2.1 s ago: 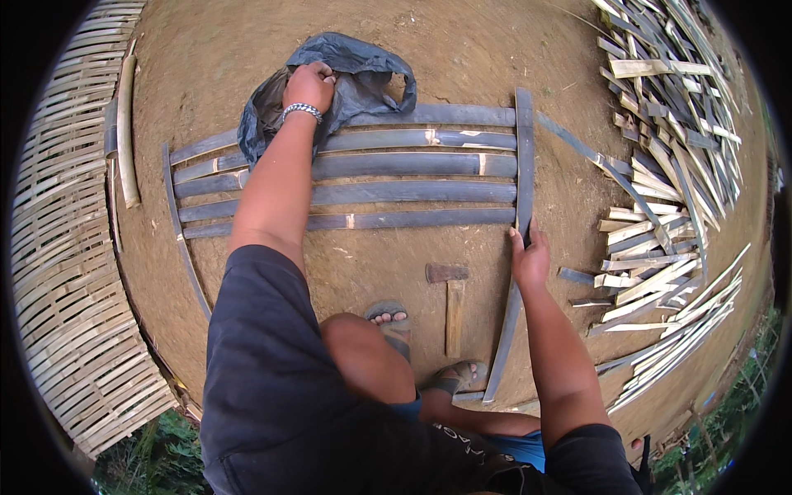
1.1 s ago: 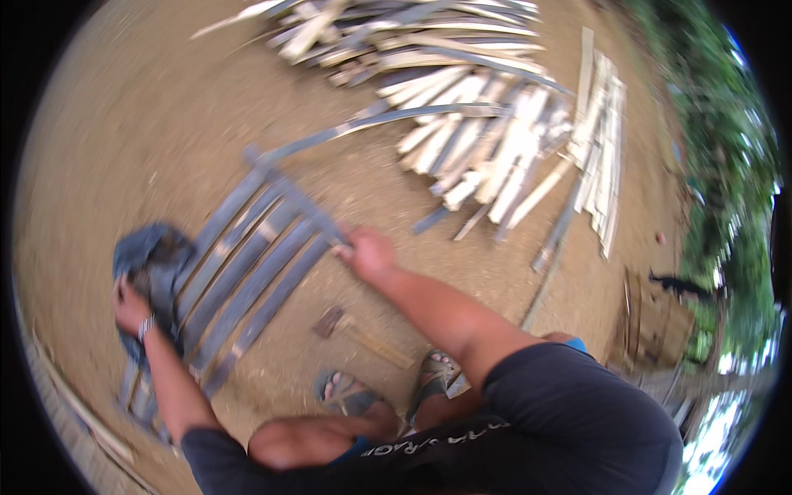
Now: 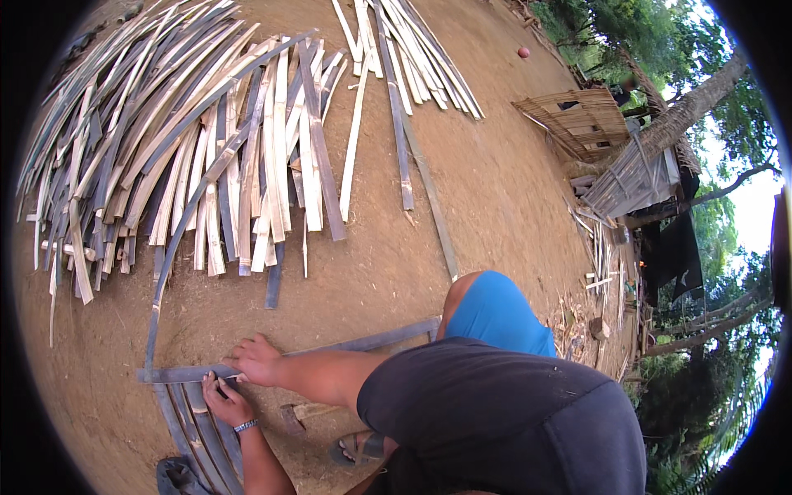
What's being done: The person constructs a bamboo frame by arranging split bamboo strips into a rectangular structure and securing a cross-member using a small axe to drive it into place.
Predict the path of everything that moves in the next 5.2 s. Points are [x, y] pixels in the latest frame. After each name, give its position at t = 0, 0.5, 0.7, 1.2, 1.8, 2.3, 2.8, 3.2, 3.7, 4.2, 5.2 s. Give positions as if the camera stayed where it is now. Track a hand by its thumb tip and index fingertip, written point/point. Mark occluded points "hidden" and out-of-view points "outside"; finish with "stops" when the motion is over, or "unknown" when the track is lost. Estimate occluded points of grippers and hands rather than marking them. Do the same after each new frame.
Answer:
small axe with wooden handle: [309, 412] [309, 412] [309, 412] [309, 412] [309, 412] [309, 412] [309, 412] [317, 400] [250, 367] [253, 367] [247, 343]
gray bamboo cross-member: [250, 368] [266, 364] [252, 362] [248, 364] [247, 363] [248, 364] [254, 363] stops
left hand: [218, 381]/[214, 380] [219, 381]/[213, 374] [222, 372]/[218, 370] [229, 369]/[225, 368] [227, 369]/[223, 369] [229, 369]/[224, 368] [230, 368]/[226, 369] [231, 367]/[226, 367] [230, 365]/[226, 365] [231, 365]/[225, 366] [233, 365]/[217, 365]
right hand: [243, 382]/[225, 359] [258, 365]/[246, 356] [260, 356]/[245, 346] [262, 356]/[247, 349] [260, 357]/[246, 349] [261, 358]/[246, 349] [321, 401]/[290, 388] [355, 398]/[330, 380] [283, 376]/[266, 354] [284, 371]/[267, 353] [273, 357]/[265, 335]

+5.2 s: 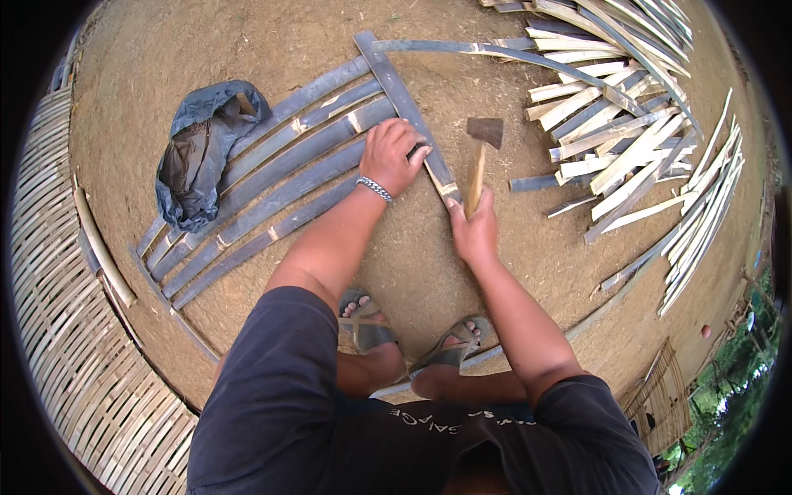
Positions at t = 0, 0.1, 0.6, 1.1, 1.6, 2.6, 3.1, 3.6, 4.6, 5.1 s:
small axe with wooden handle: [478, 171] [481, 172] [484, 173] [464, 186] [454, 182] [501, 194] [463, 173] [493, 181] [497, 203] [497, 203]
gray bamboo cross-member: [445, 182] [446, 181] [443, 181] [444, 185] [442, 178] [448, 184] [450, 184] [449, 186] [429, 153] [449, 177]
left hand: [425, 152]/[421, 133] [429, 151]/[414, 113] [446, 220]/[451, 186] [441, 235]/[450, 199] [446, 236]/[452, 197] [446, 244]/[454, 196] [448, 244]/[452, 199] [438, 248]/[450, 196] [245, 323]/[237, 307] [222, 172]/[222, 167]
right hand: [457, 200]/[476, 184] [457, 197]/[477, 183] [462, 202]/[470, 191] [453, 218]/[464, 197] [451, 218]/[463, 201] [466, 214]/[479, 206] [462, 213]/[472, 200] [497, 225]/[510, 194] [420, 151]/[438, 140] [435, 180]/[464, 157]

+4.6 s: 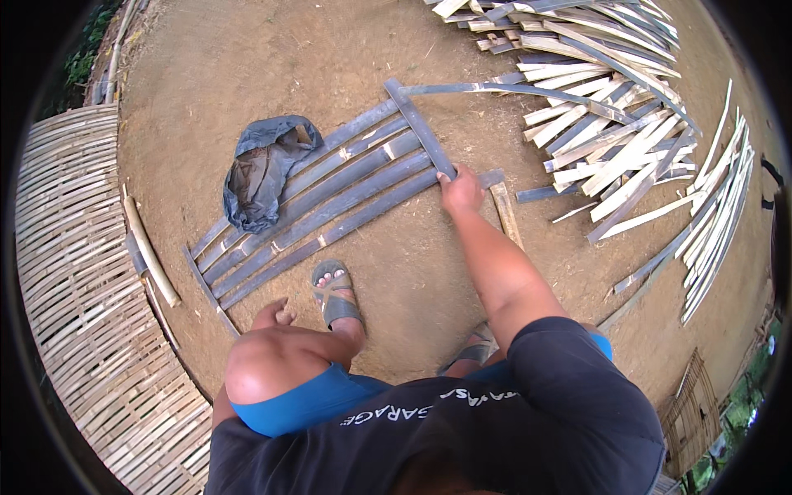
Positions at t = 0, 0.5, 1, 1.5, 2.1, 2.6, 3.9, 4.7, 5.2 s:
gray bamboo cross-member: [450, 177] [460, 192] [472, 217] stops
left hand: [290, 320]/[283, 307] [281, 189]/[281, 185] [271, 152]/[268, 148] [262, 146]/[259, 143] [247, 154]/[245, 150] [252, 159]/[248, 156] [204, 319]/[208, 315] [140, 156]/[147, 153] outside
right hand: [442, 174]/[457, 166] [455, 198]/[478, 178] [477, 318]/[499, 312] [439, 272]/[458, 260] [452, 288]/[463, 278] [450, 267]/[461, 254] [443, 421]/[455, 410] [399, 426]/[413, 416] [367, 401]/[385, 394]

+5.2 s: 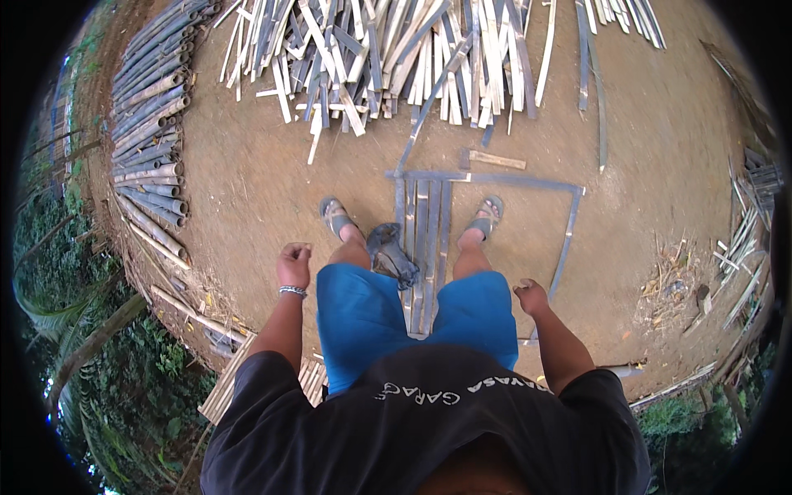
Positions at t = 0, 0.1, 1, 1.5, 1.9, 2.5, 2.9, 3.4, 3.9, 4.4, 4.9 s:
long brownish bamboo strip: hidden hidden [337, 65] [344, 61] [332, 70] [311, 72] [300, 76] stops
left hand: [310, 247]/[309, 248] [324, 236]/[324, 236] [401, 274]/[401, 275] [378, 264]/[379, 267] [384, 267]/[388, 272] [397, 291]/[397, 293] [396, 286]/[397, 289] [393, 280]/[399, 283] [395, 284]/[395, 289] stops
right hand: [515, 289]/[523, 282] [509, 279]/[517, 269] [373, 164]/[379, 155] [372, 139]/[386, 126] [351, 137]/[353, 141] [312, 147]/[319, 136] [329, 155]/[335, 148] [329, 128]/[341, 118] [343, 122]/[352, 117] [330, 74]/[356, 73] [343, 109]/[354, 101]

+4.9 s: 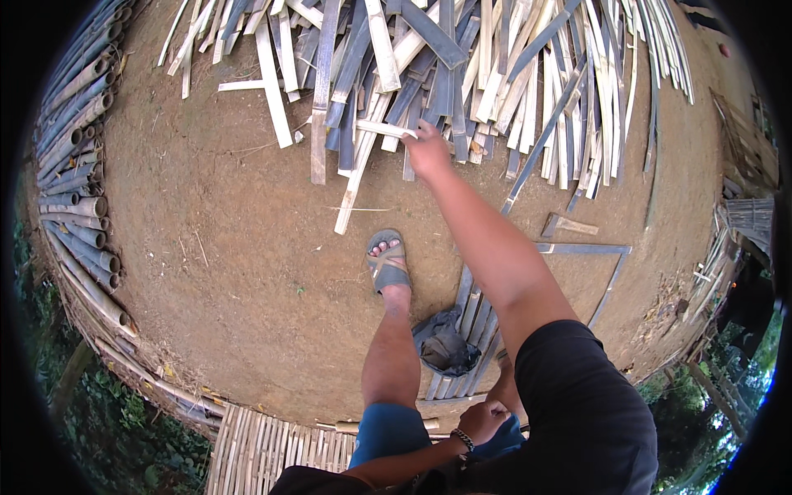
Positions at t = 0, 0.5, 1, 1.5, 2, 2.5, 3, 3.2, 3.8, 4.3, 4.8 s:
long gray bamboo strip with pale underside: hidden hidden hidden [443, 47] [480, 56] [482, 144] [508, 197] [507, 219] [518, 225] [509, 219] [498, 238]
left hand: [508, 414]/[502, 414] [504, 413]/[497, 414] [486, 409]/[484, 408] [488, 407]/[487, 408] [498, 410]/[490, 410] [484, 412]/[477, 412] [467, 410]/[464, 400] [461, 404]/[463, 398] [467, 394]/[465, 392] [513, 334]/[510, 336] [482, 415]/[476, 416]
right hand: [405, 135]/[417, 121] [387, 115]/[418, 91] [407, 85]/[435, 77] [427, 80]/[439, 80] [462, 116]/[462, 117] [475, 264]/[472, 262] [517, 321]/[516, 316] [520, 338]/[517, 334] [524, 370]/[510, 363] [501, 374]/[484, 374] [493, 379]/[485, 378]

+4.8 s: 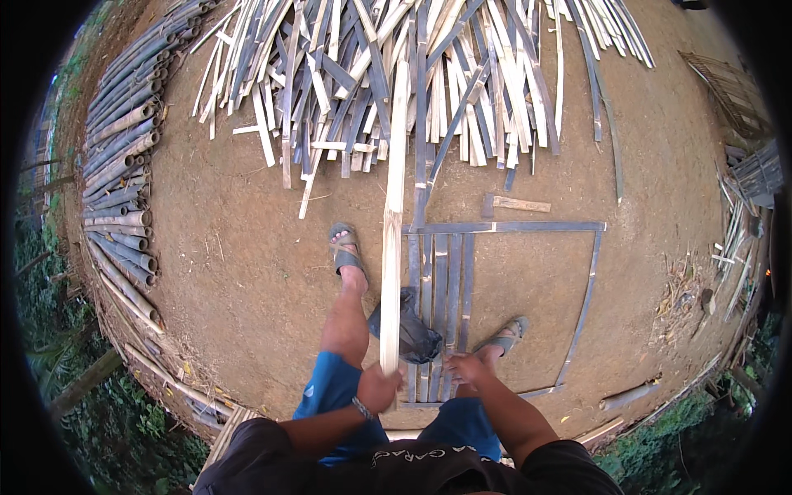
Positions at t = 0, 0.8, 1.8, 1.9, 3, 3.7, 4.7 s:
long gray bamboo strip with pale underside: [395, 198] [261, 82] hidden hidden hidden hidden hidden
left hand: [403, 368]/[400, 372] [244, 187]/[221, 182] outside outside [515, 455]/[511, 471] [386, 462]/[394, 477] [420, 362]/[415, 371]
right hand: [447, 359]/[443, 360] [440, 344]/[439, 342] [442, 334]/[444, 334] [441, 335]/[444, 335] [450, 363]/[451, 362] [449, 323]/[450, 322] [424, 185]/[437, 181]

